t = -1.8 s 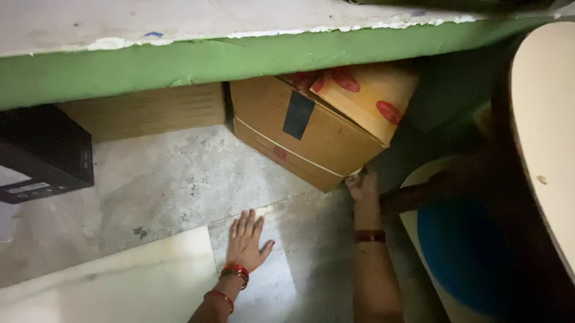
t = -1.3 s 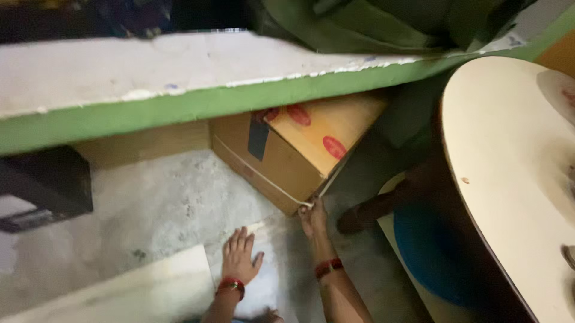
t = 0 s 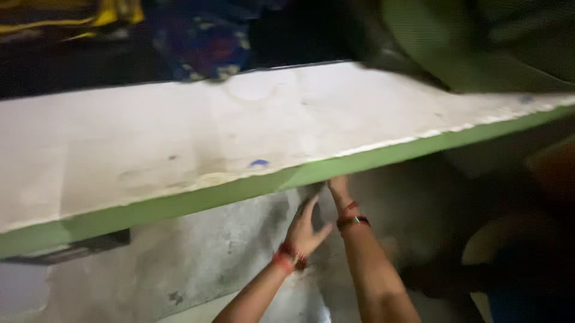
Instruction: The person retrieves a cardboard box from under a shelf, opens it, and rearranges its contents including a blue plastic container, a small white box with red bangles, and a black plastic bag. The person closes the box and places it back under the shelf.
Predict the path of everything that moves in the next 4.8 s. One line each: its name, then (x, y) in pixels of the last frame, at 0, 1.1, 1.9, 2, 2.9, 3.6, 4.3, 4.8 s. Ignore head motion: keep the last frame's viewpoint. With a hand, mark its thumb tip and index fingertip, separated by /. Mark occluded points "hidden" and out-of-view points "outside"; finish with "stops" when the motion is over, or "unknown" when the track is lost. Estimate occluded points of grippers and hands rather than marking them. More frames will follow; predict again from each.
Patanjali Foods cardboard box: hidden hidden (256, 215) (272, 245) outside outside outside outside
left hand: (329, 224)/(312, 193) (170, 159)/(154, 157) (191, 265)/(157, 256) (198, 302)/(162, 289) outside outside outside outside
right hand: (330, 157)/(328, 154) (317, 76)/(311, 78) (384, 213)/(374, 209) (409, 255)/(401, 247) outside outside outside outside

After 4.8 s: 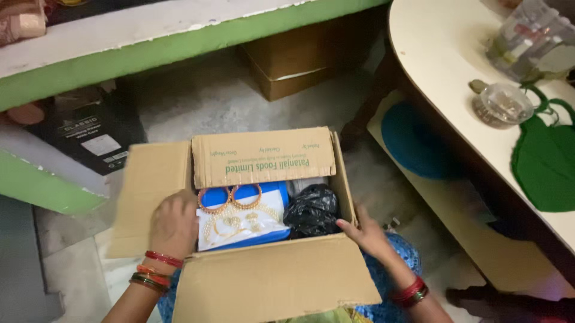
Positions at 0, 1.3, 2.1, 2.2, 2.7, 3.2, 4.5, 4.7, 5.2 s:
Patanjali Foods cardboard box: (268, 215) (283, 200) stops
orange beaded bangles: (230, 196) (230, 196) (302, 148) (326, 141) (344, 143) (318, 157) (327, 154) stops
pearl necklace set in white packet: (241, 223) (241, 223) (241, 223) (241, 223) (241, 223) (241, 223) (241, 223) (256, 218) (250, 209)
black plastic bag: (312, 211) (312, 211) (312, 211) (312, 211) (332, 219) (333, 225) (330, 220) stops
left hand: (198, 220)/(192, 207) (242, 174)/(234, 171) (301, 163)/(302, 160) (306, 157)/(305, 155) (312, 212)/(321, 202) (313, 223)/(334, 206) (289, 217)/(293, 193) (287, 245)/(302, 206) (290, 222)/(299, 213)
right hand: (343, 219)/(350, 201) (330, 203)/(331, 195) (305, 162)/(306, 149) (320, 152)/(327, 142) (331, 148)/(342, 141) (307, 169)/(314, 156) (321, 155)/(331, 147) stops

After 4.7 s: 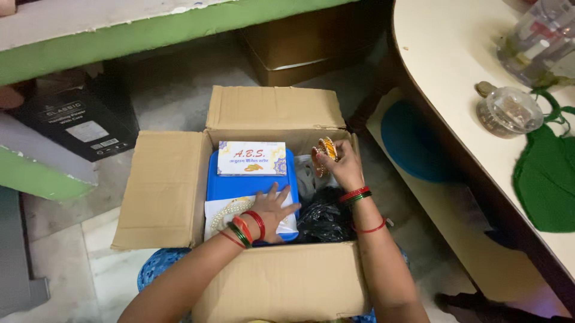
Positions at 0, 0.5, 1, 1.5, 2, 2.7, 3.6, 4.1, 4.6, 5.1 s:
orange beaded bangles: (323, 155) (323, 156) (323, 157) (324, 158) (326, 166) (325, 161) (324, 158) (325, 158) (338, 153) (351, 149)
pearl necklace set in white packet: (244, 218) (245, 205) (252, 208) stops
small white A.B.S. bangle box: (252, 159) (252, 159) (257, 166) (256, 165) (242, 149) (249, 157) (249, 168) stops
black plastic bag: (325, 218) (325, 218) (325, 218) (325, 218) (325, 218) (325, 218) (325, 218) (325, 218) (325, 218) (327, 202)
left hand: (279, 243)/(297, 205) (285, 220)/(294, 211) (265, 191)/(262, 152) (268, 184)/(259, 152) (251, 162)/(241, 135) (258, 170)/(251, 142) (257, 187)/(265, 150) (282, 187)/(288, 154) (328, 240)/(336, 214) (307, 204)/(317, 190)
right hand: (319, 155)/(330, 148) (320, 155)/(331, 149) (318, 158)/(330, 150) (316, 162)/(331, 153) (324, 160)/(335, 146) (321, 164)/(333, 142) (319, 162)/(328, 141) (321, 161)/(329, 142) (333, 152)/(343, 139) (348, 147)/(362, 136)

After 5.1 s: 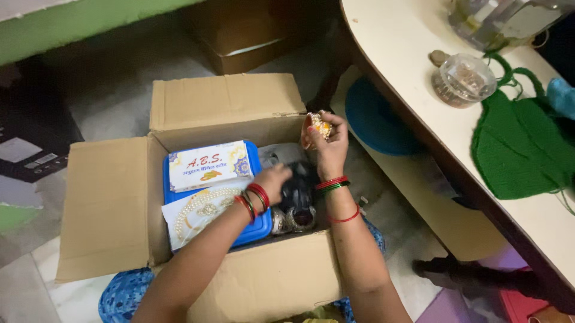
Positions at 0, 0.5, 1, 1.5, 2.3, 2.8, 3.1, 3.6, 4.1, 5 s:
orange beaded bangles: (316, 129) (311, 115) (294, 106) (289, 108) (273, 161) (285, 163) (285, 162) (300, 145) stops
blue plastic container lid: (214, 190) (214, 190) (214, 190) (214, 190) (214, 190) (214, 190) (214, 190) (214, 190) (214, 190) (224, 206)
black plastic bag: (299, 187) (292, 167) (295, 168) (294, 169) (299, 208) (297, 207) (299, 207) (292, 213) stops
left hand: (280, 192)/(288, 176) (280, 160)/(277, 150) (279, 165)/(276, 152) (280, 171)/(277, 157) (279, 225)/(290, 213) (264, 228)/(270, 219) (263, 230)/(273, 216) (266, 157)/(262, 155) (260, 163)/(257, 145) (262, 148)/(256, 135)
right hand: (312, 128)/(325, 115) (323, 125)/(334, 114) (316, 126)/(328, 113) (315, 129)/(325, 116) (270, 178)/(270, 163) (275, 173)/(277, 161) (273, 171)/(277, 160) (287, 144)/(295, 132) (282, 146)/(292, 133) (282, 147)/(289, 134)

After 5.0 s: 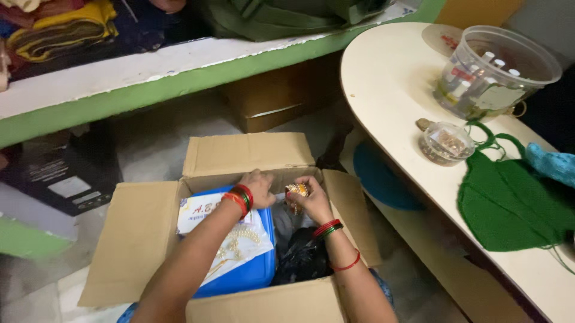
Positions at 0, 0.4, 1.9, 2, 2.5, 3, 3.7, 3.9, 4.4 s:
orange beaded bangles: (297, 194) (293, 196) (238, 199) (238, 199) (238, 199) (238, 199) (238, 206) (248, 214) (242, 215)
pearl necklace set in white packet: (235, 247) (222, 244) (201, 237) (201, 237) (201, 241) (206, 239) (206, 238) (205, 236) (203, 234)
small white A.B.S. bangle box: (208, 212) (225, 208) (202, 201) stops
blue plastic container lid: (234, 247) (237, 232) (218, 219) (219, 219) (219, 225) (221, 223) (218, 223) stops
green packet of bangles: hidden (261, 232) (261, 232) (250, 236) (241, 220) (260, 186) (298, 193) stops
left hand: (272, 196)/(268, 184) (260, 181)/(252, 176) (230, 175)/(226, 168) stops
right hand: (290, 195)/(296, 183) (295, 193)/(298, 179) (248, 235)/(258, 212) (255, 239)/(257, 217) (255, 229)/(253, 219) (281, 195)/(281, 185) (238, 222)/(237, 218) (255, 234)/(256, 233) (257, 235)/(255, 232)

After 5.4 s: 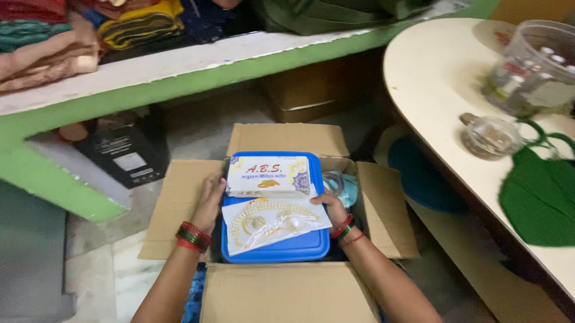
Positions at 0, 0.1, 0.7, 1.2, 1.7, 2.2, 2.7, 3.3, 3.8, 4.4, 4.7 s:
pearl necklace set in white packet: (274, 223) (291, 223) (361, 226) (368, 223) (410, 179) hidden hidden hidden hidden hidden hidden
small white A.B.S. bangle box: (269, 175) (286, 176) (359, 182) (366, 181) (424, 164) (421, 161) (417, 158) stops
blue plastic container lid: (275, 207) (293, 210) (362, 211) (367, 210) (404, 185) (397, 150) stops
green packet of bangles: (340, 188) (340, 188) (340, 188) (340, 188) (340, 188) (340, 188) (340, 188) (311, 153) (307, 172) (336, 177) (342, 177)
left hand: (223, 181)/(223, 172) (246, 185)/(247, 174) (297, 173)/(296, 173) (256, 214)/(253, 208) (252, 216)/(250, 204) (250, 209)/(251, 209) (250, 217)/(251, 213) stops
right hand: (314, 201)/(303, 184) (331, 203)/(322, 184) (409, 201)/(399, 196) (402, 212)/(393, 200) (445, 195)/(441, 190) (418, 203)/(420, 202) (391, 200)/(395, 184) (336, 173)/(329, 161) (317, 184)/(316, 181) (306, 175)/(310, 175) (302, 174)/(305, 172)

